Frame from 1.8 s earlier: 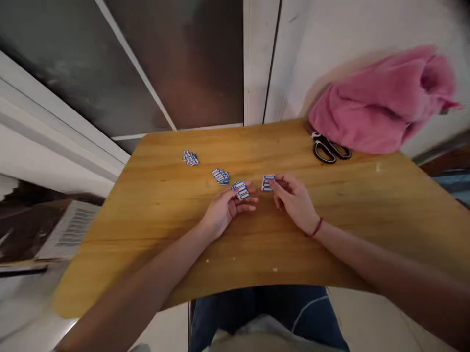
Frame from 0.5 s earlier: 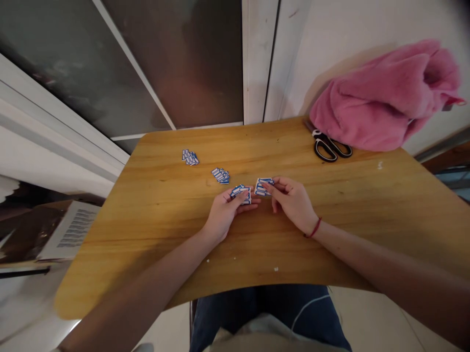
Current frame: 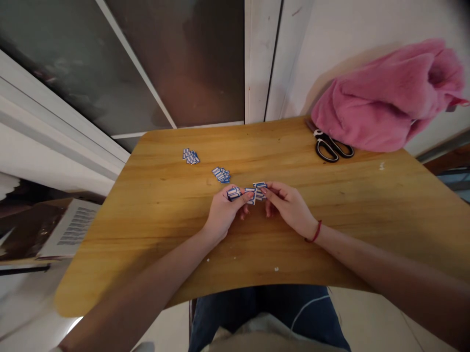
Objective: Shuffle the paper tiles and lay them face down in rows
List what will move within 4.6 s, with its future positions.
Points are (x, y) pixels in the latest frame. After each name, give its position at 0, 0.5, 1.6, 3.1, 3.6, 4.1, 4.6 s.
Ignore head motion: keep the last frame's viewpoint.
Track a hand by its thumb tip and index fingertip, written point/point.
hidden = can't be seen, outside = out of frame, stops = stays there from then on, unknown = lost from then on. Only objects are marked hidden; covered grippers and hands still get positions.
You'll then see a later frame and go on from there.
left hand: (256, 193)/(244, 195) (257, 192)/(245, 197) (254, 192)/(255, 192) (252, 200)/(248, 192) stops
right hand: (260, 189)/(257, 193) (253, 195)/(250, 199) (263, 187)/(260, 192) (256, 199)/(250, 195) stops

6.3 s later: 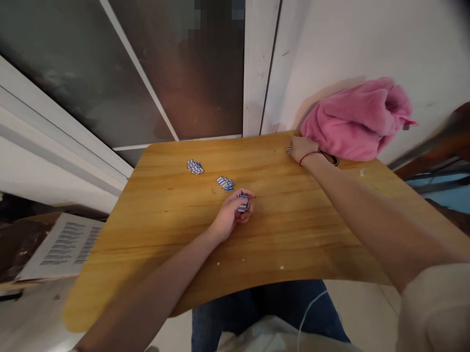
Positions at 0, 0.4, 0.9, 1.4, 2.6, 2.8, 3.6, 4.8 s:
stack of blue-and-white paper tiles: (243, 203) (247, 200) (253, 202) (246, 201) (245, 200) (247, 202) (242, 204) (242, 204)
stack of blue-and-white paper tiles: hidden hidden hidden (262, 193) (262, 195) (263, 193) (257, 201) (259, 200)
left hand: (252, 200)/(253, 199) (257, 200)/(258, 191) (263, 202)/(263, 201) (258, 199)/(256, 199) (250, 197)/(253, 194) (254, 197)/(256, 196) (261, 199)/(248, 208) (259, 200)/(248, 206)
right hand: (291, 147)/(291, 145) (263, 194)/(257, 191) (260, 198)/(262, 200) (263, 189)/(265, 191) (263, 190)/(259, 196) (263, 189)/(261, 194) (259, 200)/(253, 200) (259, 197)/(255, 199)

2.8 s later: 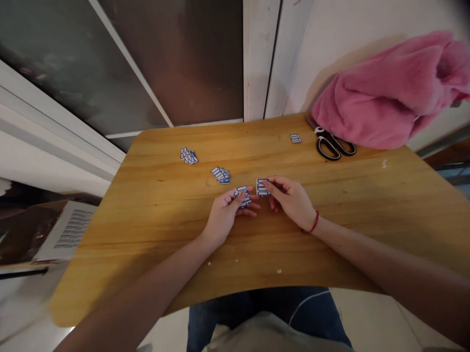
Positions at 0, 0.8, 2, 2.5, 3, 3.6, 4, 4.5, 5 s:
stack of blue-and-white paper tiles: (262, 187) (254, 196) (257, 195) (265, 183) (259, 198) (262, 189) (257, 193) stops
left hand: (251, 192)/(254, 190) (258, 194)/(243, 203) (256, 195)/(243, 201) (252, 192)/(251, 191) (259, 197)/(243, 203) (249, 189)/(241, 192) (250, 195)/(251, 196) (253, 200)/(253, 193) (254, 198)/(256, 197)
right hand: (262, 183)/(260, 187) (256, 195)/(250, 194) (256, 191)/(253, 193) (264, 179)/(262, 182) (256, 196)/(251, 196) (262, 187)/(259, 187) (260, 196)/(256, 192) stops

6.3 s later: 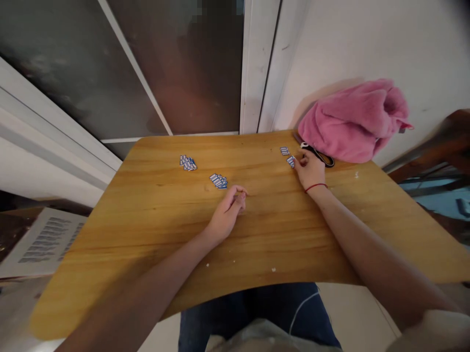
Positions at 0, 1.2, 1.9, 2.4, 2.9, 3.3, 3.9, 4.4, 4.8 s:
pile of blue-and-white paper tiles: (219, 181) (219, 181) (219, 180) (224, 183) (243, 182) (248, 187) (250, 186) (250, 188) (257, 183)
left hand: (245, 193)/(248, 198) (244, 204)/(243, 208) (221, 185)/(215, 177) (223, 189)/(222, 180) (252, 186)/(242, 181) (247, 189)/(245, 188) (252, 190)/(247, 190) (249, 193)/(247, 191) (253, 186)/(254, 179)
right hand: (295, 161)/(295, 154) (299, 161)/(294, 156) (297, 161)/(292, 154) (287, 165)/(281, 160) (248, 190)/(245, 184) (255, 186)/(251, 185) (254, 189)/(251, 185) (254, 191)/(251, 188) (259, 185)/(258, 189)

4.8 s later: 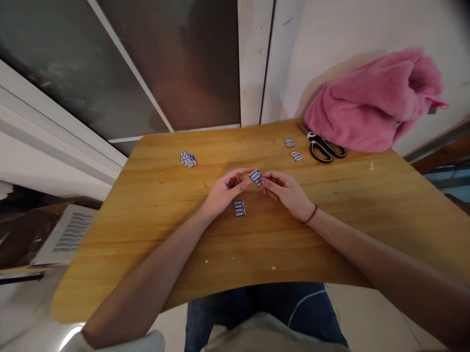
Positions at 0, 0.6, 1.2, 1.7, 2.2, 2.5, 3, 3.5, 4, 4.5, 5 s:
pile of blue-and-white paper tiles: (256, 178) (250, 186) (250, 184) (252, 183) (252, 185) (252, 184) (255, 181) (254, 178) (254, 183) (259, 177) (254, 184)
left hand: (252, 182)/(253, 174) (256, 185)/(253, 192) (254, 183)/(252, 189) (253, 183)/(253, 189) (256, 185)/(254, 187) (254, 182)/(251, 189) (254, 182)/(249, 188) (247, 179)/(244, 185) (257, 185)/(251, 193) stops
right hand: (258, 180)/(258, 184) (254, 190)/(253, 192) (255, 188)/(260, 193) (256, 186)/(260, 193) (255, 189)/(257, 190) (257, 186)/(267, 193) (259, 182)/(262, 187) (259, 182)/(270, 186) (257, 187)/(265, 188) (260, 180)/(269, 181) (255, 187)/(260, 189)

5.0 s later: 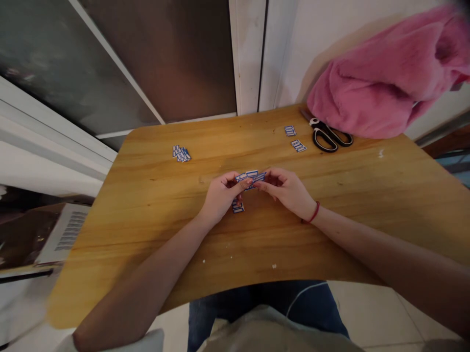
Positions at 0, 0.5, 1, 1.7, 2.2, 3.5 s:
pile of blue-and-white paper tiles: (253, 179) (256, 174) (253, 177) (262, 172) (256, 182) (271, 151)
left hand: (254, 179)/(247, 187) (248, 174)/(241, 179) (253, 179)/(246, 185) (234, 179)/(230, 173) (251, 186)/(250, 184) (244, 177)/(245, 168)
right hand: (253, 183)/(259, 184) (257, 177)/(265, 179) (254, 181)/(263, 187) (262, 177)/(264, 175) (257, 184)/(256, 181) (276, 153)/(276, 152)

